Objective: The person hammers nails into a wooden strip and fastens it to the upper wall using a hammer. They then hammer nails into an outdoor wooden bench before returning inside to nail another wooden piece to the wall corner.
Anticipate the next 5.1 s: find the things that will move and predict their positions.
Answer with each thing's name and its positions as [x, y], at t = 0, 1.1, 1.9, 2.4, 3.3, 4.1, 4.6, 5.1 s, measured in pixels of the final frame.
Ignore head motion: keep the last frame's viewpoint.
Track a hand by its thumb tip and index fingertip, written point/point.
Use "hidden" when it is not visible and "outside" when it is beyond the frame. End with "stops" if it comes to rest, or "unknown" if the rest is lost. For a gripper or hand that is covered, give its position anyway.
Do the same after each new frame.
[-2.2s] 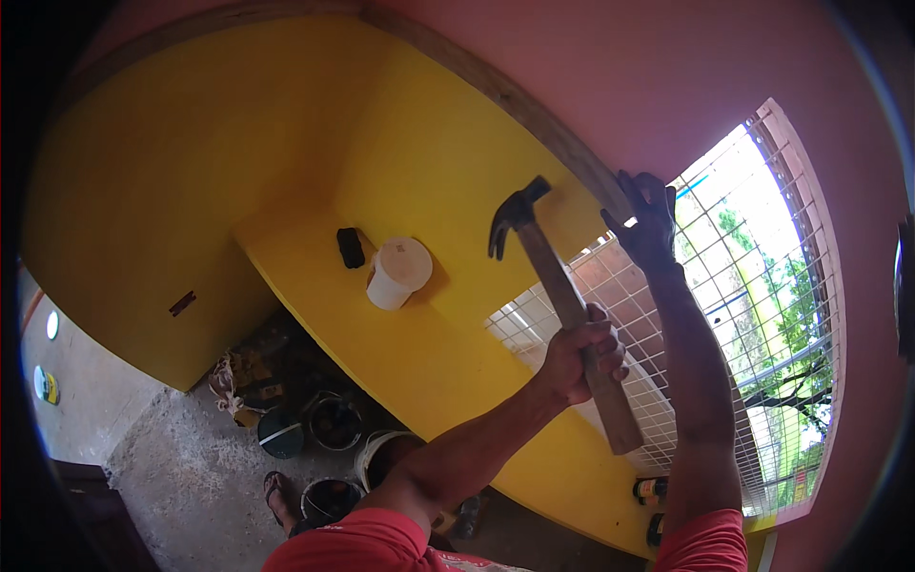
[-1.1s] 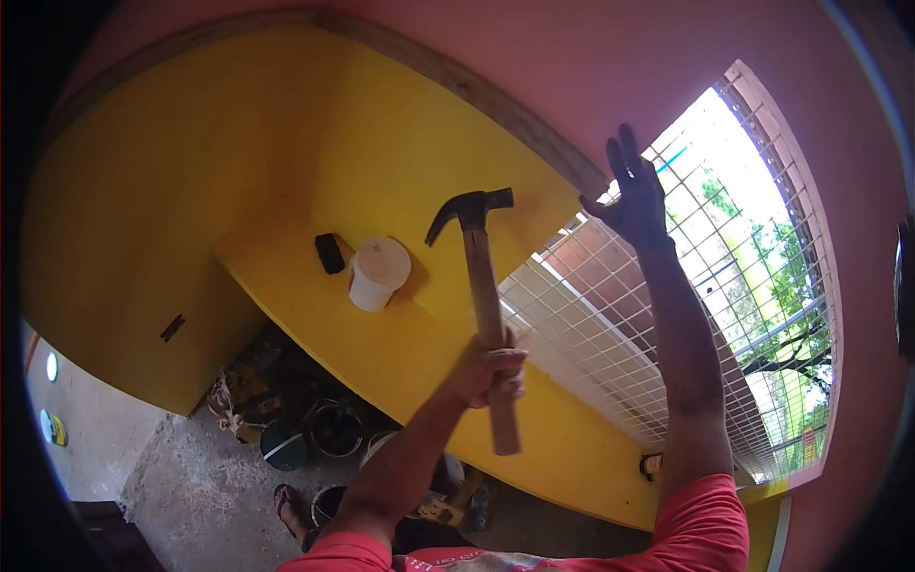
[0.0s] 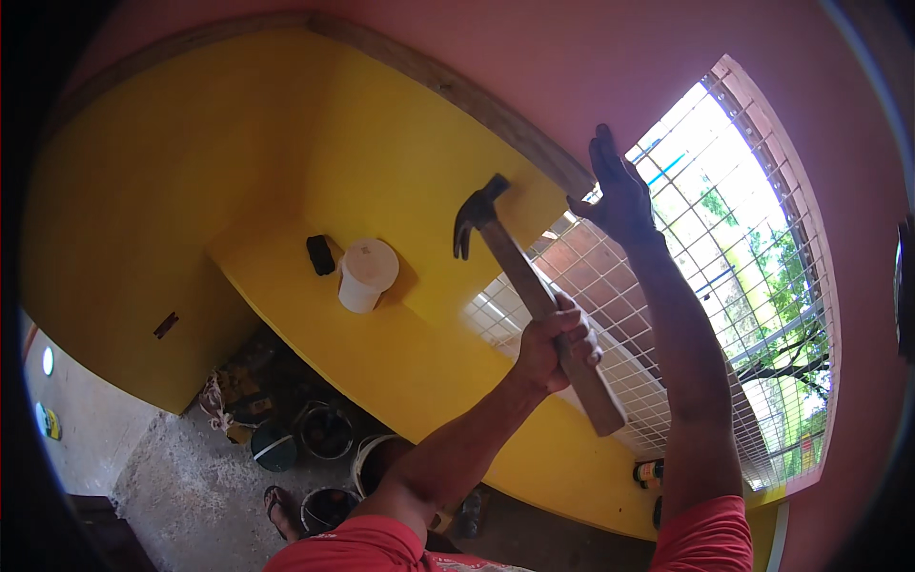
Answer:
claw hammer with wooden handle: [530, 289] [422, 179] [185, 329] [171, 333] [419, 186] [61, 250] [94, 318] [260, 168]
left hand: [581, 310]/[574, 311] [454, 229]/[443, 237] [304, 236]/[302, 227] [302, 250]/[290, 242] [433, 230]/[425, 232] [188, 258]/[187, 247] [234, 244]/[231, 237] [319, 244]/[316, 238]
right hand: [580, 196]/[597, 137] [555, 171]/[547, 125] [562, 170]/[555, 122] [562, 169]/[554, 123] [559, 173]/[550, 127] [559, 166]/[551, 122] [563, 174]/[555, 127] [561, 174]/[552, 126]

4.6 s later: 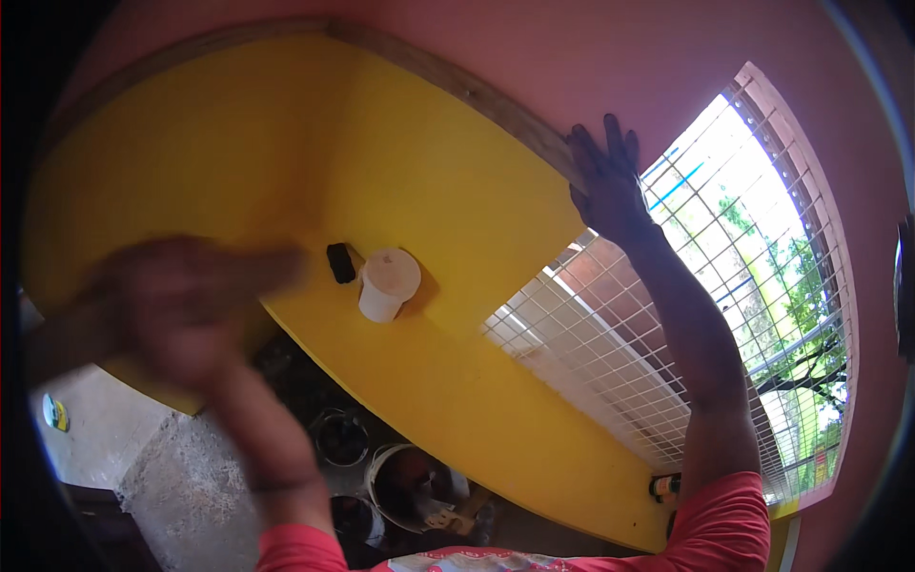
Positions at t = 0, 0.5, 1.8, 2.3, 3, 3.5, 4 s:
claw hammer with wooden handle: [100, 322] [275, 174] [425, 187] [416, 184] [278, 497] [227, 523] [181, 566]
left hand: [247, 251]/[244, 244] [335, 253]/[332, 247] [434, 234]/[417, 235] [433, 229]/[430, 231] [286, 520]/[279, 514] [235, 561]/[226, 561] outside

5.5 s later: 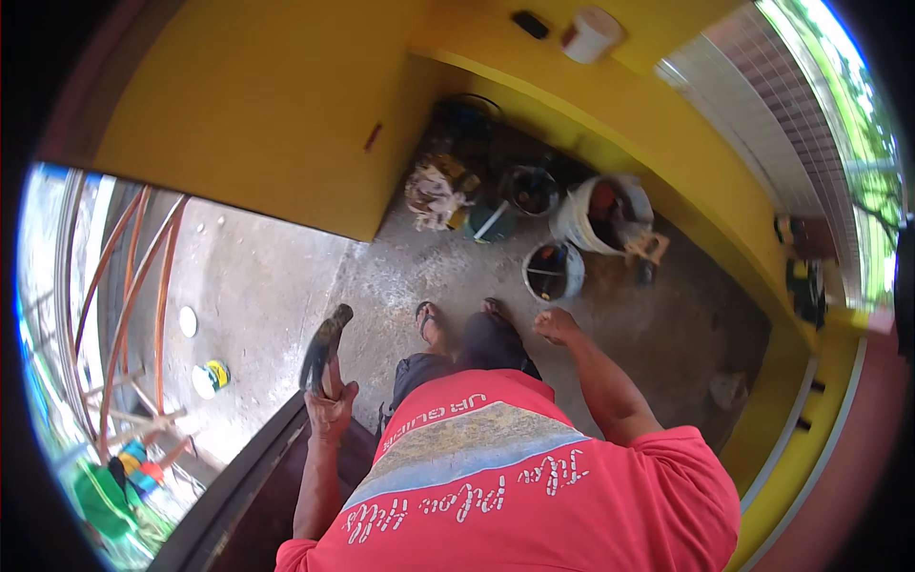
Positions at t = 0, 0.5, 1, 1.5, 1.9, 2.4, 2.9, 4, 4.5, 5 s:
claw hammer with wooden handle: [332, 375] [363, 397] [332, 419] [270, 428] [214, 385] [152, 308] [156, 254] [291, 293] [411, 323] [465, 324]
left hand: [359, 384]/[343, 367] [388, 409]/[381, 409] [344, 426]/[342, 426] [275, 428]/[280, 432] [218, 377]/[225, 387] [157, 311]/[156, 317] [156, 266]/[154, 270] [270, 296]/[281, 285] [389, 333]/[397, 308] [447, 337]/[439, 320]
right hand: [538, 333]/[544, 331] [554, 264]/[557, 263] [455, 258]/[459, 257] [299, 274]/[307, 269] [259, 221]/[270, 215] [265, 227]/[272, 230] [257, 347]/[259, 350] [309, 382]/[303, 388] [359, 427]/[350, 426] [491, 517]/[487, 517]

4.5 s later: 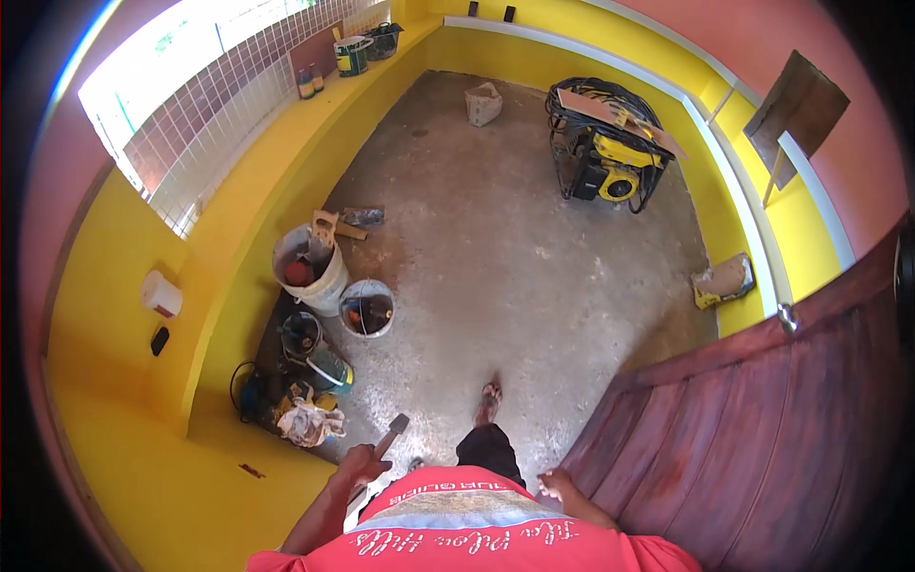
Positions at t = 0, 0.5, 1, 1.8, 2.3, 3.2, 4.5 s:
claw hammer with wooden handle: [383, 446] [385, 398] [399, 321] [411, 282] [394, 182] hidden hidden
left hand: [392, 465]/[374, 459] [397, 413]/[384, 422] [408, 330]/[400, 341] [428, 278]/[426, 288] [405, 181]/[404, 190] unknown
right hand: [536, 475]/[538, 484] [607, 321]/[607, 325] [569, 291]/[571, 295] [496, 173]/[495, 175] [480, 121]/[482, 124] [405, 23]/[407, 23] [392, 25]/[389, 24]

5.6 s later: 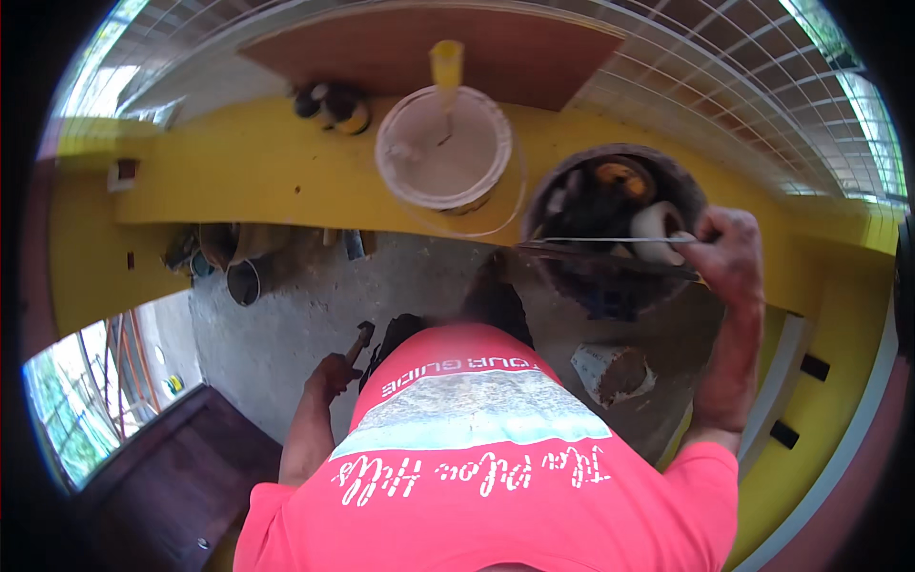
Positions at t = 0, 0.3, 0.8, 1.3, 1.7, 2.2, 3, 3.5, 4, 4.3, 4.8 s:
claw hammer with wooden handle: [353, 352] [352, 363] [341, 442] [366, 485] [365, 460] [292, 440] [244, 440] [223, 407] [221, 388] [210, 392] [211, 390]
dark bucket full of tools: [615, 233] [646, 309] [484, 365] [398, 255] [422, 239] [402, 254] stops
left hand: [361, 377]/[348, 380] [359, 384]/[349, 386] [351, 455]/[347, 460] [376, 493]/[375, 502] [370, 462]/[375, 469] [290, 443]/[304, 438] [246, 436]/[249, 441] [222, 411]/[226, 414] [219, 392]/[221, 395] [214, 387]/[216, 391] [216, 388]/[215, 391]
right hand: [684, 242]/[710, 244] [723, 358]/[748, 386] [508, 357]/[526, 363] [399, 274]/[407, 269] [426, 257]/[428, 251] [389, 273]/[396, 267] [240, 392]/[246, 388] [228, 328]/[232, 326] [245, 314]/[246, 298] [253, 312]/[256, 300] [258, 272]/[266, 261]

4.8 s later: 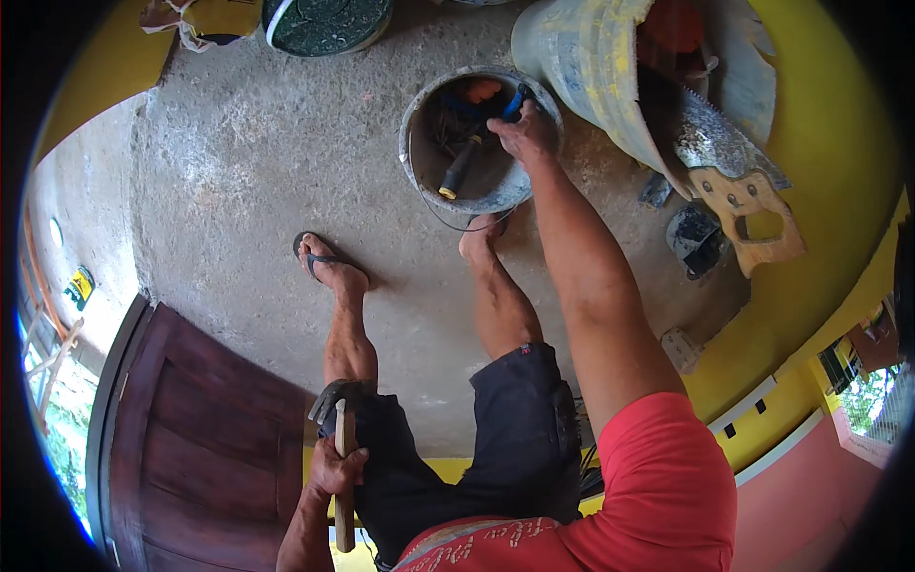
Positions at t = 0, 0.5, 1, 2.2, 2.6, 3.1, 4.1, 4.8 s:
claw hammer with wooden handle: [343, 458] [346, 450] [347, 445] [344, 443] [345, 445] [341, 444] [341, 438] [339, 437]
chisel with black and yellow handle: [463, 160] [505, 205] [540, 172] [627, 216] [467, 180] [430, 161] stops
blue-handled pliers: [512, 104] [544, 195] [534, 180] [521, 130] [521, 130] hidden hidden hidden
small orange object: [482, 90] [482, 90] [482, 90] [482, 90] [482, 90] [482, 90] [479, 149] [465, 143]
right hand: [499, 119]/[526, 105] [555, 200]/[553, 196] [550, 181]/[544, 184] [608, 212]/[606, 199] [457, 156]/[471, 161] [490, 128]/[491, 118] [483, 165]/[483, 150] [474, 158]/[478, 147]

